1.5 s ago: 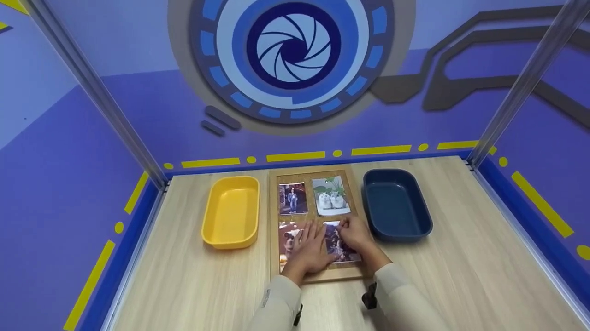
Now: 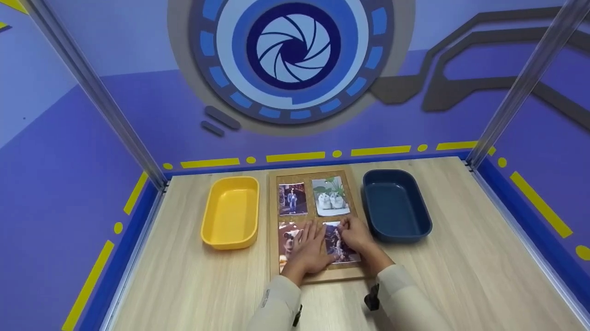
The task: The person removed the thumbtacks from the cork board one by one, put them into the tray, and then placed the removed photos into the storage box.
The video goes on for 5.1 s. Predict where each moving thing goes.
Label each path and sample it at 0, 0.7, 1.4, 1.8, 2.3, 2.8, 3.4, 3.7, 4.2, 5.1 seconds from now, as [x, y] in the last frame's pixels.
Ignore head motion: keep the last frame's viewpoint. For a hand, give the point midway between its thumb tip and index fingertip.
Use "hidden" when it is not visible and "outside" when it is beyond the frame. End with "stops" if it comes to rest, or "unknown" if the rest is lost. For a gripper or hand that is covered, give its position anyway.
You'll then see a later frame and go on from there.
small metal thumbtack: [339, 224] [340, 224] [340, 224] [341, 216] [344, 207] [363, 203] [377, 210] [381, 212] [385, 222] [390, 228]
right hand: [344, 231] [344, 231] [344, 229] [344, 222] [348, 212] [368, 208] [382, 214] [385, 217] [393, 227] [398, 227]

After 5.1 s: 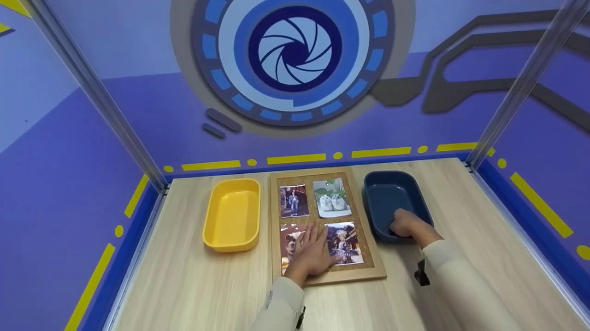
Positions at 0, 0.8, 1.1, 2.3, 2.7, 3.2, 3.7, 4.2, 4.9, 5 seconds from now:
right hand: [400, 229] [399, 226] [399, 224] [366, 221] [355, 234] [353, 241] stops

